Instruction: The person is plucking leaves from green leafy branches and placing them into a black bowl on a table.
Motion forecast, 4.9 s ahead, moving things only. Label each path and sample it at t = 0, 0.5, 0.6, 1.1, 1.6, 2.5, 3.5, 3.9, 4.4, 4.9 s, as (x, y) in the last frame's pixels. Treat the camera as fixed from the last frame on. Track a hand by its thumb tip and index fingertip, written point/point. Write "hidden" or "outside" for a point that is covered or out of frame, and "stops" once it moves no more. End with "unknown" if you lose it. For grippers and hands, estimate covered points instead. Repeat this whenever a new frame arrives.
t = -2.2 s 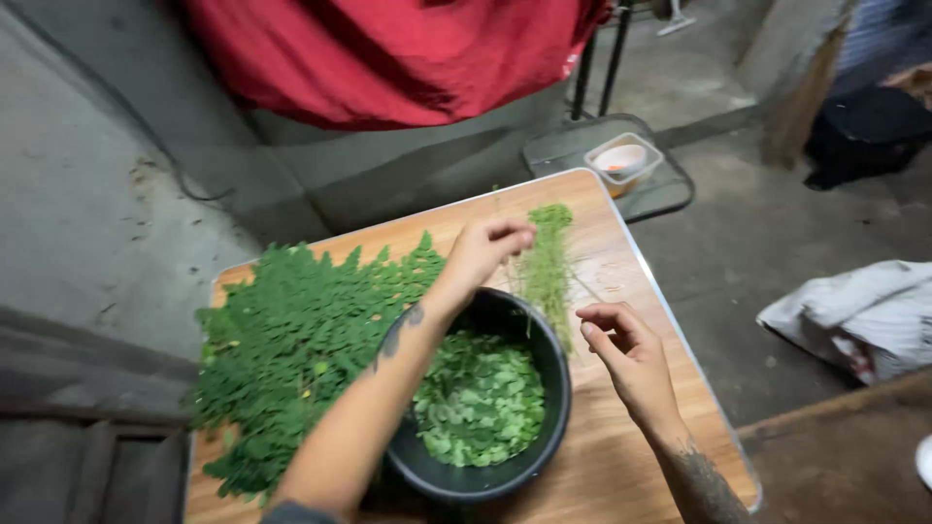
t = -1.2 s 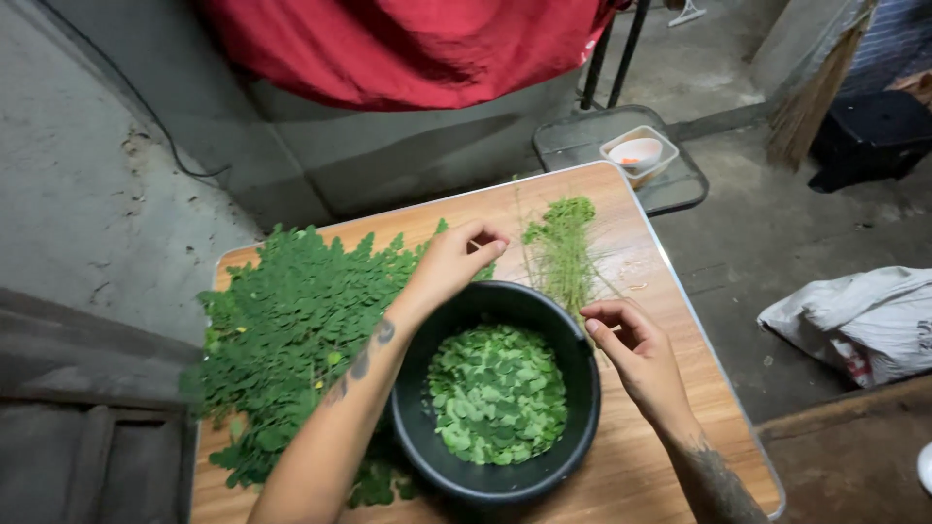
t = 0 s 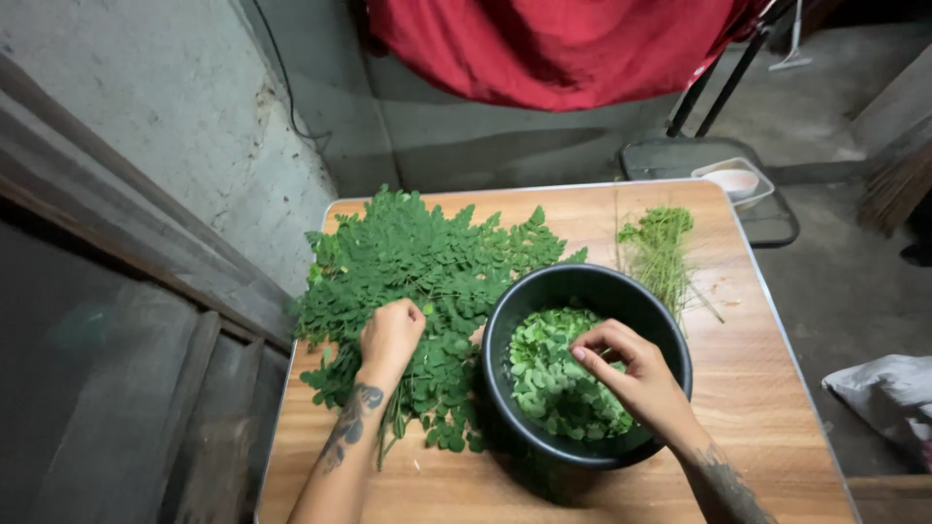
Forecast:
large leafy moringa branch: (419, 291) (555, 248) (582, 267) (611, 286) (600, 285) (470, 259) (418, 290) stops
small moringa sprig: hidden hidden hidden hidden hidden hidden (610, 305) (627, 313) (618, 304) (621, 303)
left hand: (416, 313)/(414, 316) (536, 312)/(534, 310) (567, 326)/(563, 323) (608, 341)/(600, 336) (593, 321)/(587, 308) (504, 315)/(499, 289) (604, 347)/(607, 342) (617, 356)/(619, 352) (579, 325)/(583, 322) (575, 325)/(582, 323)
right hand: (581, 355)/(578, 353) (590, 337)/(575, 312) (601, 324)/(590, 311) (619, 307)/(619, 307) (609, 315)/(613, 318) (504, 262)/(509, 267) (629, 337)/(620, 329) (632, 349)/(629, 341) (623, 347)/(626, 348) (623, 346)/(623, 346)

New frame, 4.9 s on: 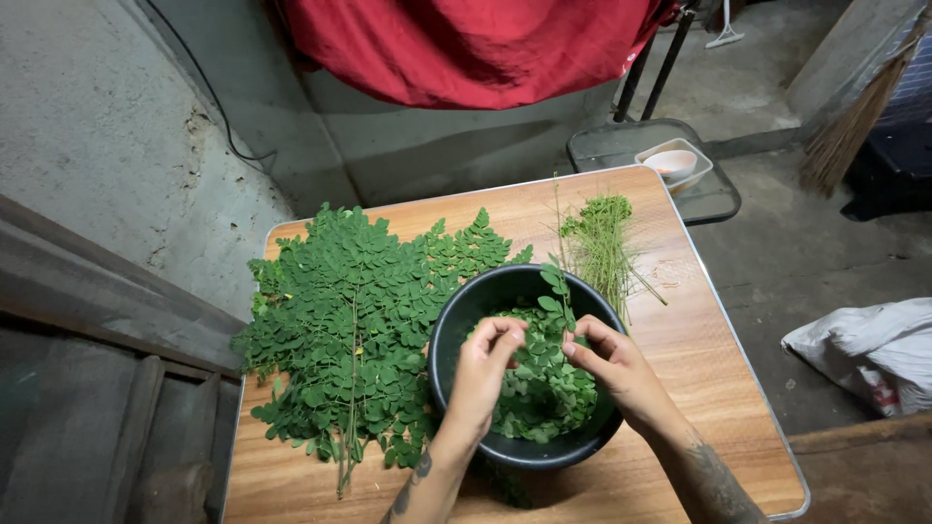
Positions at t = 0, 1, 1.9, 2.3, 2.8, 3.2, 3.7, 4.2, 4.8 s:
small moringa sprig: (561, 306) (552, 309) (571, 304) (571, 306) (582, 306) (577, 307) (574, 307) (570, 310) (566, 309)
left hand: (518, 333)/(526, 330) (532, 355)/(533, 347) (542, 356)/(553, 364) (546, 360)/(546, 363) (516, 341)/(513, 342) (526, 345)/(523, 345) (509, 350)/(509, 350) (545, 366)/(537, 362) (514, 343)/(513, 343)
right hand: (566, 348)/(567, 349) (558, 358)/(562, 357) (565, 345)/(557, 331) (567, 345)/(557, 343) (566, 350)/(569, 357) (561, 356)/(563, 359) (564, 353)/(568, 361) (558, 355)/(564, 360) (555, 358)/(559, 362)

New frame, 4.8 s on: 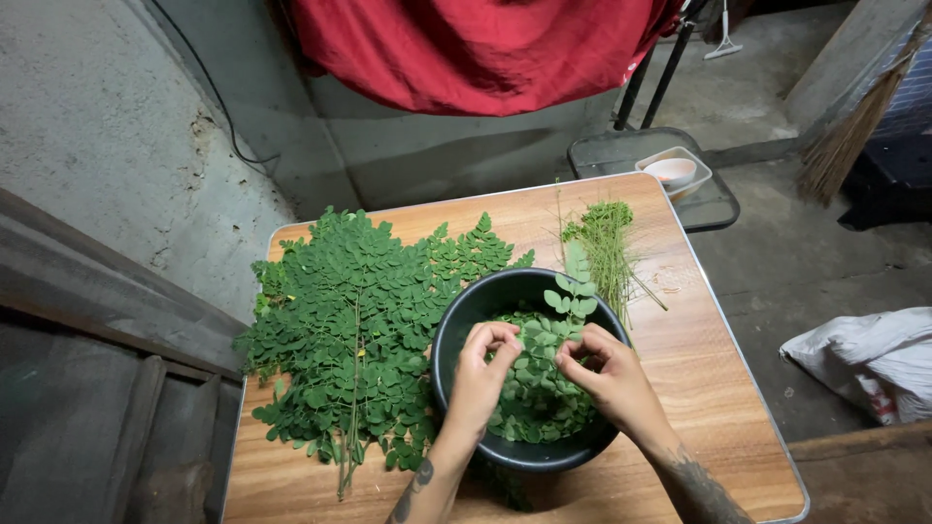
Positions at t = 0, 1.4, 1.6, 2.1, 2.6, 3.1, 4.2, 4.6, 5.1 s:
small moringa sprig: (569, 310) (558, 306) (555, 307) (545, 310) (545, 307) (552, 307) (572, 307) (578, 306) (563, 312)
left hand: (517, 343)/(516, 343) (556, 379)/(549, 363) (523, 352)/(523, 343) (528, 339)/(524, 339) (515, 333)/(517, 332) (546, 355)/(537, 352) (545, 350)/(549, 352) (523, 342)/(520, 349) (513, 329)/(521, 331)
right hand: (558, 359)/(562, 363) (563, 338)/(566, 342) (559, 344)/(559, 344) (554, 351)/(549, 344) (560, 348)/(560, 348) (559, 349)/(557, 347) (569, 335)/(564, 320) (573, 333)/(567, 327) (566, 356)/(559, 348)

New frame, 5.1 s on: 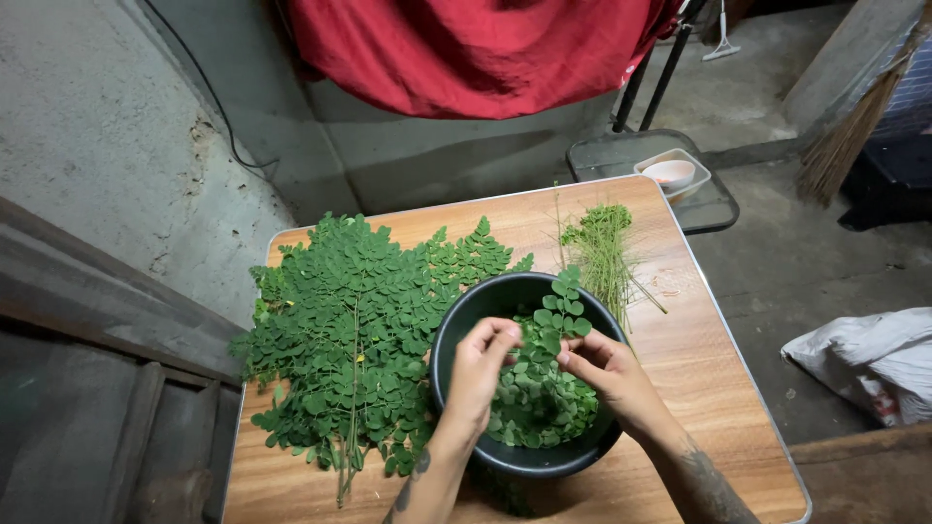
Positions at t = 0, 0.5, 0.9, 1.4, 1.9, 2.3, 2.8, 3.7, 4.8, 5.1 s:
left hand: (513, 332)/(521, 333) (519, 342)/(526, 342) (525, 339)/(531, 338) (537, 345)/(535, 344) (551, 376)/(546, 373) (556, 379)/(549, 376) (508, 325)/(517, 324) (523, 344)/(537, 350) (549, 366)/(546, 366) (529, 345)/(529, 345)
right hand: (565, 358)/(559, 350) (567, 357)/(560, 349) (564, 357)/(556, 350) (555, 363)/(550, 358) (559, 356)/(555, 350) (568, 339)/(560, 334) (558, 352)/(550, 347) (561, 352)/(555, 345) (565, 343)/(558, 337) (567, 341)/(563, 343)

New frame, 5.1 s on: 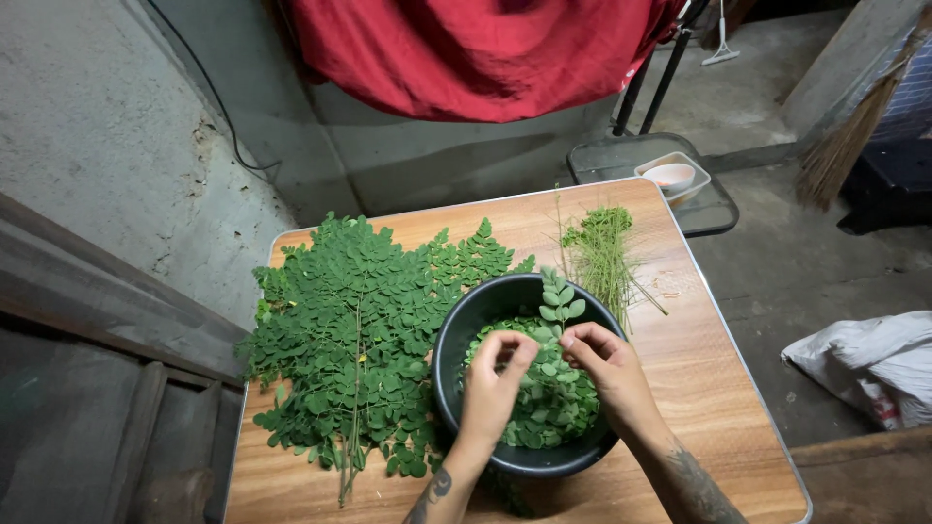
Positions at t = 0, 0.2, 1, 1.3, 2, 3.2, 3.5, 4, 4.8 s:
small moringa sprig: (559, 314) (547, 317) (547, 320) (553, 318) (558, 317) (538, 333) (541, 334) (542, 335) (552, 347)
left hand: (530, 345)/(530, 346) (525, 337)/(524, 339) (527, 336)/(527, 337) (528, 342)/(529, 346) (553, 367)/(548, 367) (525, 333)/(525, 331) (514, 328)/(522, 326) (508, 325)/(518, 325) (496, 307)/(503, 303)
right hand: (568, 341)/(564, 344) (564, 347)/(560, 351) (561, 354)/(561, 355) (566, 349)/(564, 352) (566, 337)/(560, 343) (551, 359)/(556, 362) (555, 360)/(559, 364) (557, 362)/(562, 366) (560, 370)/(564, 368)

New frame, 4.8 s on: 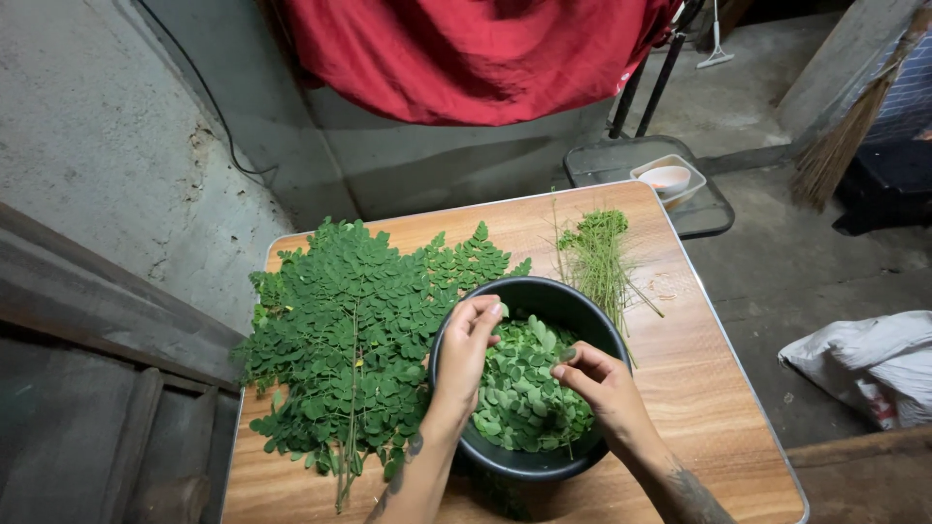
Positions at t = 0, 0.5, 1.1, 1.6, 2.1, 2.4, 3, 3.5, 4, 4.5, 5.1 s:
large leafy moringa branch: (355, 329) (355, 329) (355, 329) (355, 329) (355, 329) (355, 329) (355, 329) (355, 329) (355, 329) (366, 329) (418, 277)
small moringa sprig: (550, 349) (545, 357) (544, 361) (543, 362) (544, 359) (564, 350) (614, 286) hidden hidden hidden hidden
left hand: (494, 309)/(500, 305) (518, 322)/(521, 322) (531, 336)/(531, 337) (531, 340)/(529, 338) (527, 323)/(527, 320) (524, 330)/(514, 303) (608, 262)/(605, 262) (558, 231)/(552, 221) (352, 321)/(351, 322) (360, 351)/(356, 357) (427, 345)/(431, 341)
right hand: (558, 372)/(562, 370) (553, 375)/(560, 375) (549, 377)/(559, 376) (550, 375)/(552, 379) (550, 375)/(552, 378) (570, 348)/(565, 350) (674, 288)/(658, 271) (670, 297)/(653, 281) (551, 320)/(534, 313) (505, 347)/(491, 347) (446, 339)/(431, 344)

